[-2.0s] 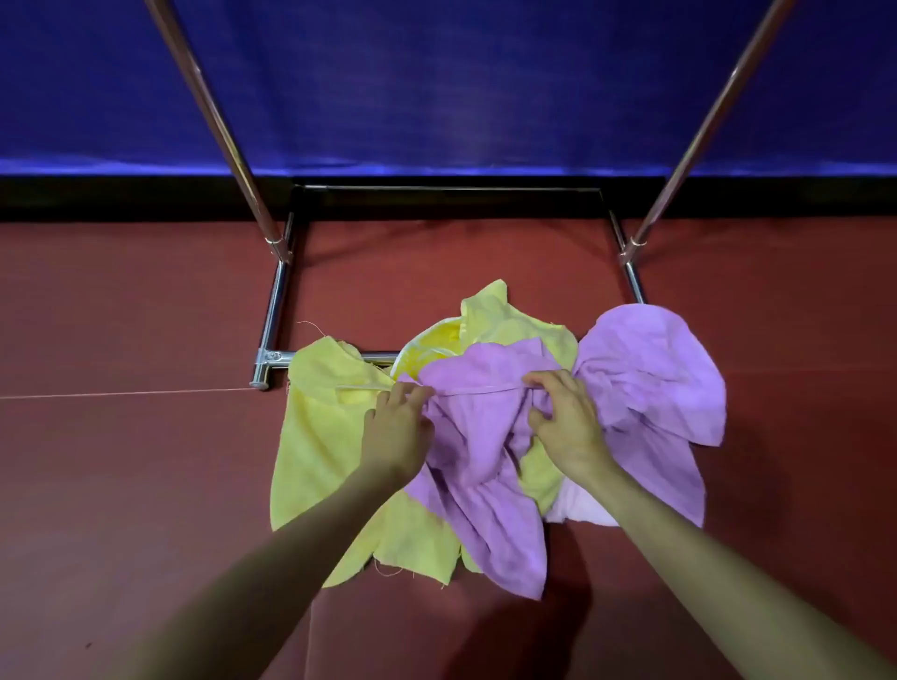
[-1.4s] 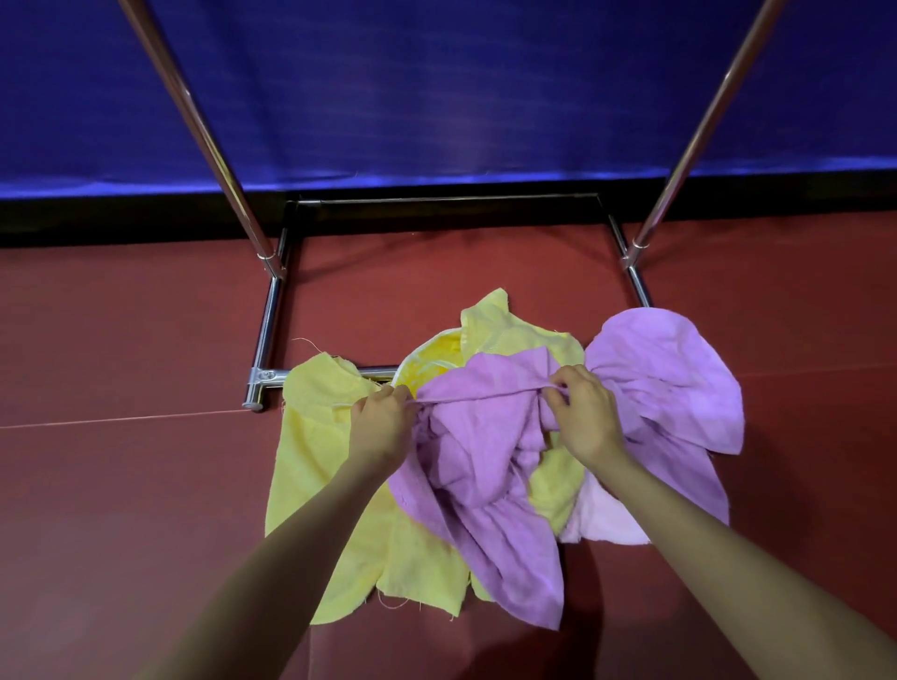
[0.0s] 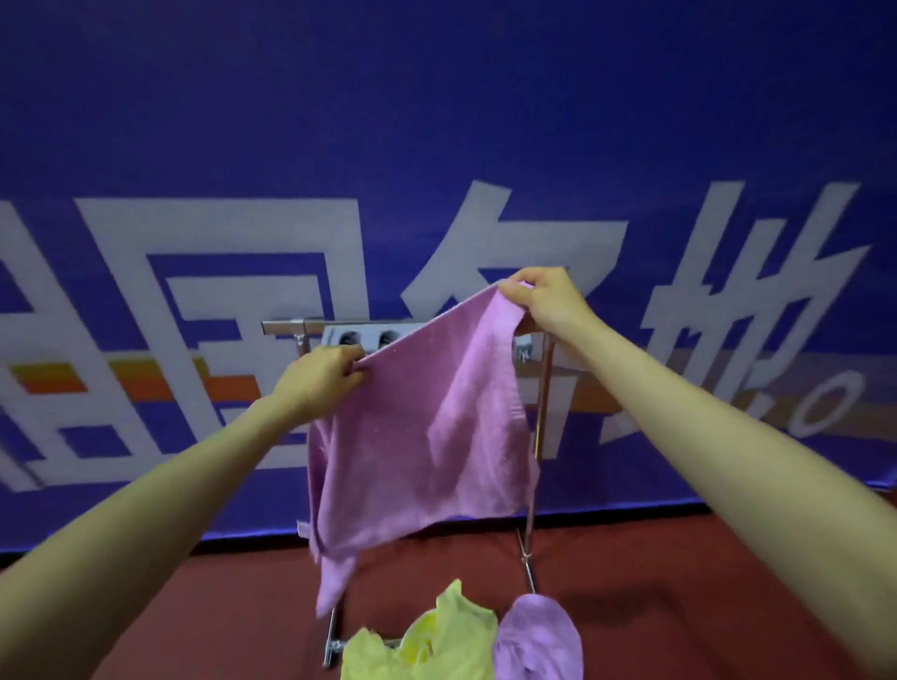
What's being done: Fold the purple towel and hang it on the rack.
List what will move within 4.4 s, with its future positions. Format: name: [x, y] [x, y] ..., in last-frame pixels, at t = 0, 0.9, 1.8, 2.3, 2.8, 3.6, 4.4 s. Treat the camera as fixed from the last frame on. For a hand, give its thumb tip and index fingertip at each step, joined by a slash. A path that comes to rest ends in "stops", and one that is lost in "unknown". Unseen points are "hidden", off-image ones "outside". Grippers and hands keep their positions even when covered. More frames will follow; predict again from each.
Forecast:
purple towel: [423, 428] [471, 425] [424, 445] [463, 433] [441, 440] [342, 446] [336, 483]
left hand: [363, 366]/[357, 373] [393, 342]/[394, 357] [312, 308]/[374, 306] [397, 321]/[383, 328] [407, 305]/[387, 305] [360, 188]/[309, 212] [367, 195]/[323, 222]
right hand: [502, 288]/[502, 300] [514, 178]/[507, 137] [518, 195]/[511, 216] [526, 195]/[521, 222] [488, 235]/[487, 243] [390, 347]/[409, 300] [351, 344]/[383, 356]

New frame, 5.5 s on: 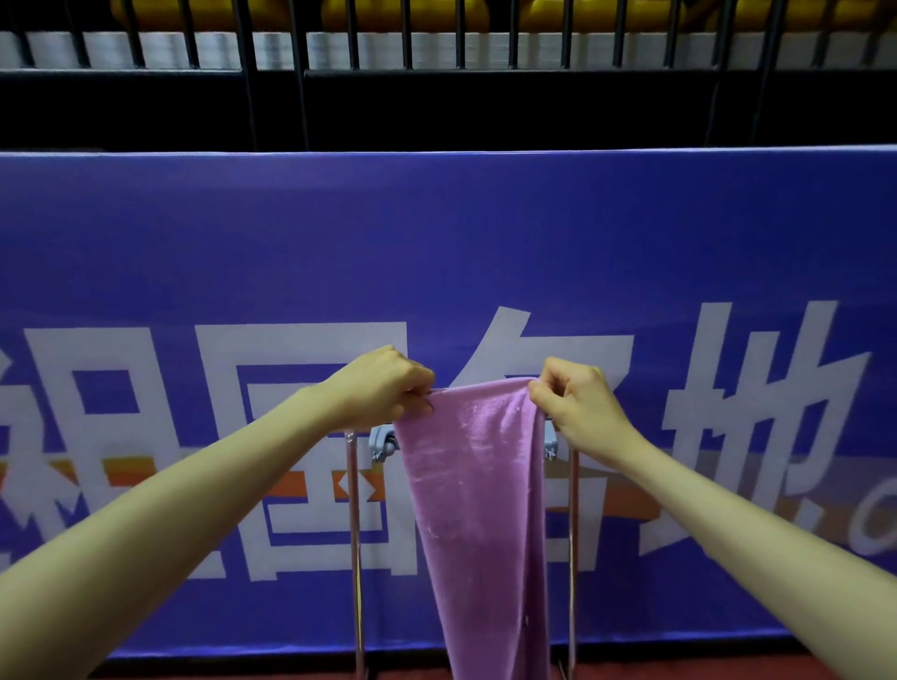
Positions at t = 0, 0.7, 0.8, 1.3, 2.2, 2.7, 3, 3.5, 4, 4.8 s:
purple towel: [479, 526] [474, 522] [473, 519] [490, 514] [477, 522] [460, 529] [448, 528] [462, 539] [484, 507] [438, 429]
left hand: [428, 400]/[408, 397] [439, 400]/[428, 385] [437, 407]/[445, 382] [439, 414]/[481, 426] [481, 407]/[459, 415] [473, 396]/[441, 409] [473, 395]/[441, 400] [457, 409]/[445, 403] [460, 374]/[444, 362] [419, 402]/[434, 408]
right hand: [532, 382]/[550, 403] [537, 379]/[545, 370] [533, 376]/[535, 366] [518, 369]/[516, 372] [503, 393]/[510, 390] [486, 412]/[487, 397] [485, 412]/[483, 390] [478, 408]/[475, 411] [488, 332]/[481, 333] [547, 248]/[538, 252]

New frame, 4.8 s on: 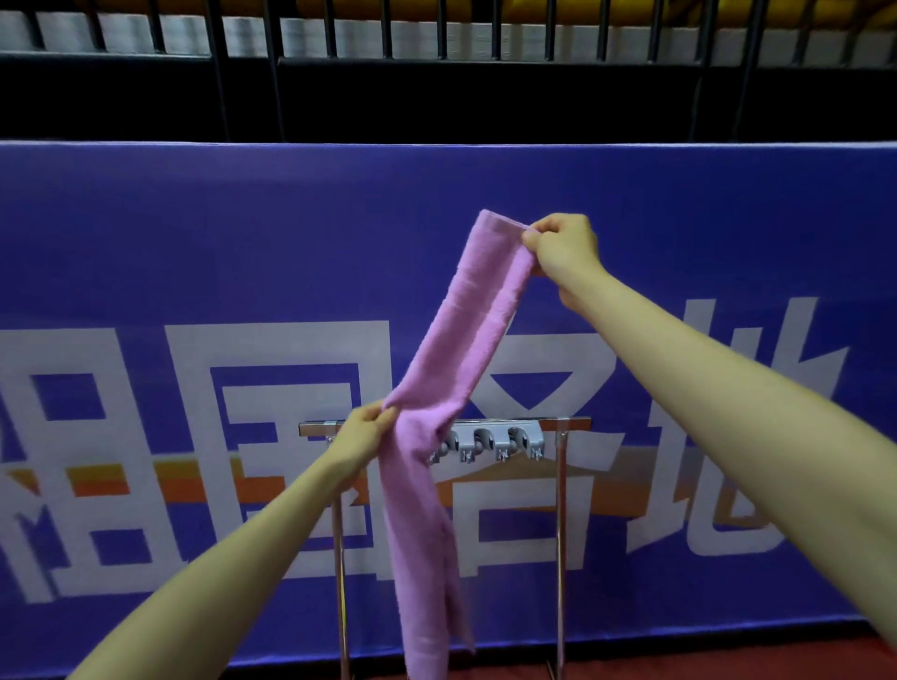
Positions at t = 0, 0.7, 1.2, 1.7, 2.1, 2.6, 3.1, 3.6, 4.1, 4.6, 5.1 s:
purple towel: [418, 435] [370, 440] [418, 385] [436, 406] [437, 419] [405, 437] [360, 457] [364, 477] [366, 506] [366, 521] [362, 526]
left hand: [398, 406]/[414, 411] [431, 317]/[416, 336] [431, 346]/[417, 364] [402, 372]/[401, 394] [430, 362]/[426, 380] [389, 395]/[385, 414] [341, 429]/[336, 439] [347, 439]/[341, 449] [352, 457]/[345, 469] [348, 462]/[343, 463] [370, 466]/[376, 472]
right hand: [531, 243]/[522, 247] [458, 351]/[451, 334] [470, 338]/[466, 339] [488, 380]/[501, 397] [471, 396]/[466, 402] [424, 413]/[425, 422] [372, 426]/[373, 431] [374, 439]/[373, 442] [374, 448]/[375, 451] [371, 455]/[373, 455] [417, 461]/[409, 459]

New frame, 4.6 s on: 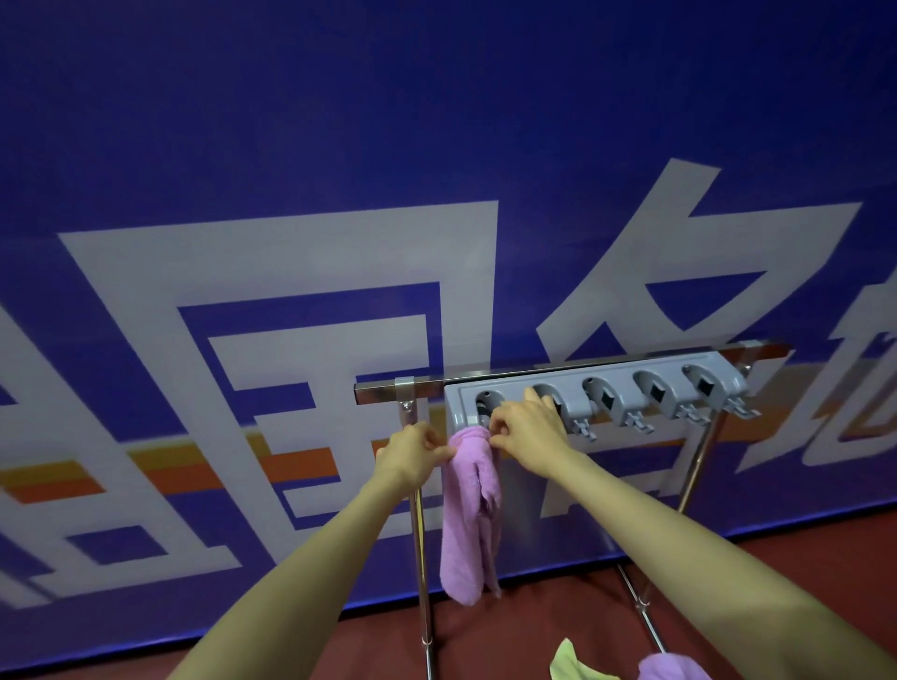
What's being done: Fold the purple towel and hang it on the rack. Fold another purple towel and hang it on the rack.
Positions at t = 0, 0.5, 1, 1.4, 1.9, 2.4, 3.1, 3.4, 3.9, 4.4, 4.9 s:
purple towel: [673, 667] [673, 667] [673, 667] [673, 667] [673, 667] outside outside outside [771, 609] [654, 560] [753, 677]
left hand: [454, 446]/[442, 445] [520, 469]/[536, 481] [737, 615]/[761, 627] [732, 660]/[754, 666] outside outside outside [739, 649]/[756, 667] outside [774, 350]/[777, 390] [616, 503]/[642, 520]
right hand: [489, 432]/[489, 429] [594, 451]/[581, 449] [857, 592]/[855, 594] [838, 641]/[829, 637] outside outside outside outside outside [880, 550]/[877, 577] [858, 455]/[844, 474]

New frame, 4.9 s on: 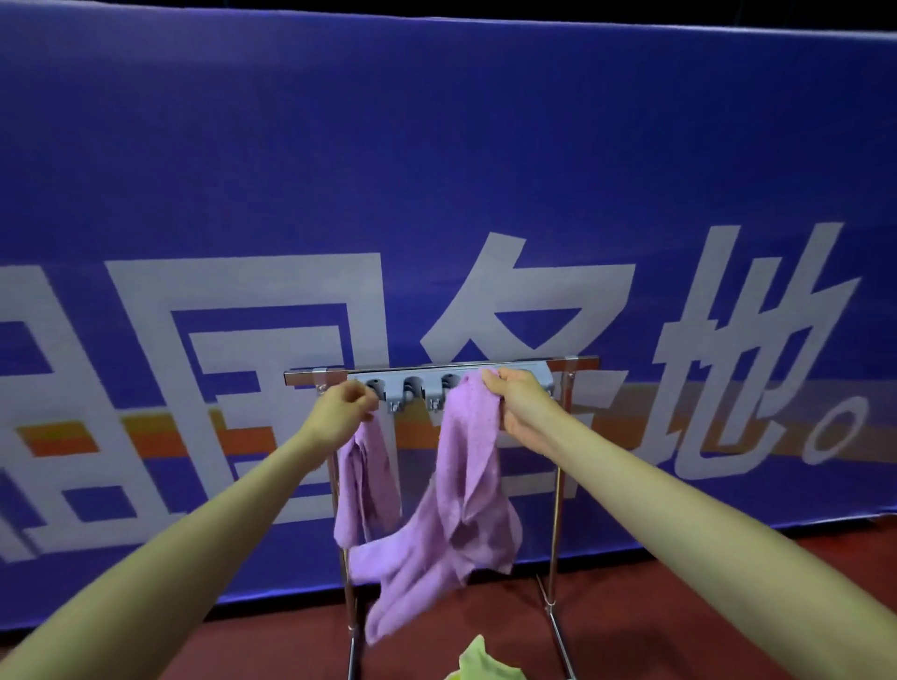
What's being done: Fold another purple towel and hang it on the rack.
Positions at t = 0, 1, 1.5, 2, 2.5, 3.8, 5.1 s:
purple towel: [455, 512] [482, 443] [465, 464] [475, 457] [454, 454] [435, 469] [394, 456]
left hand: [370, 399]/[379, 405] [421, 377]/[435, 381] [373, 296]/[381, 312] [396, 266]/[391, 253] [370, 298]/[411, 305] [403, 316]/[368, 321] [384, 305]/[343, 323]
right hand: [482, 376]/[465, 381] [521, 291]/[501, 296] [522, 338]/[526, 327] [513, 364]/[502, 327] [503, 319]/[523, 350] [479, 363]/[469, 357] [421, 378]/[427, 397]

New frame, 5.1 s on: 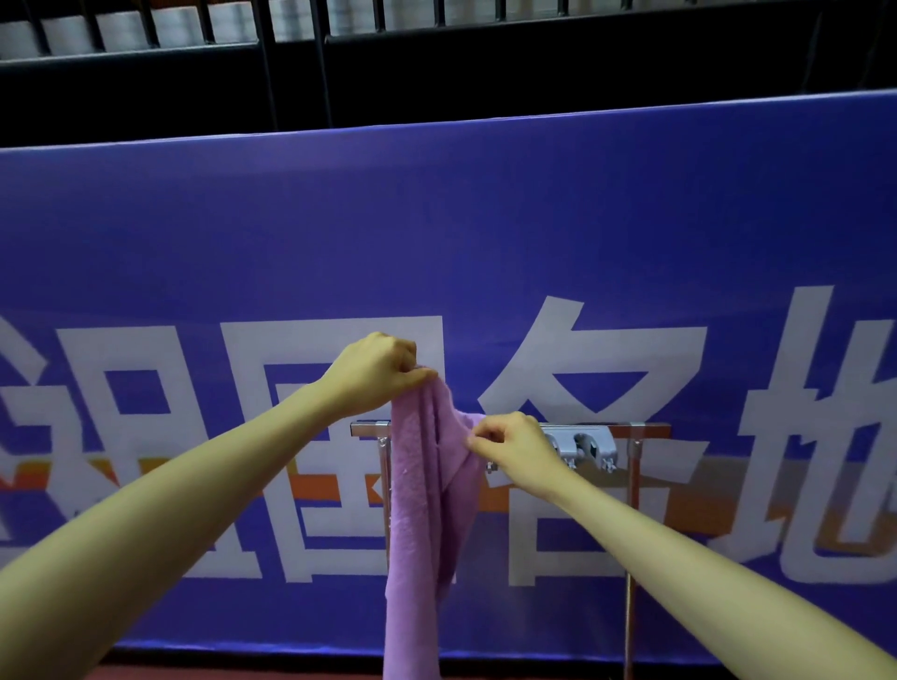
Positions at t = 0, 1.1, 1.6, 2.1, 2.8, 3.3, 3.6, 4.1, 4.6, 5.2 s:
purple towel: [428, 512] [482, 516] [468, 524] [483, 530] [502, 541] [509, 540] [509, 539] [533, 528] [531, 531] [504, 528]
left hand: [435, 367]/[398, 383] [436, 392]/[418, 405] [435, 382]/[415, 398] [441, 396]/[423, 406] [455, 416]/[430, 429] [448, 420]/[437, 420] [456, 427]/[505, 432] [496, 444]/[497, 447] [519, 409]/[501, 420] [493, 392]/[481, 406]
right hand: [467, 438]/[472, 456] [535, 391]/[541, 404] [534, 405]/[538, 417] [540, 410]/[554, 418] [558, 412]/[570, 410] [557, 409]/[561, 386] [549, 404]/[548, 391] [542, 400]/[538, 387] [556, 413]/[561, 404] [537, 417]/[535, 410]

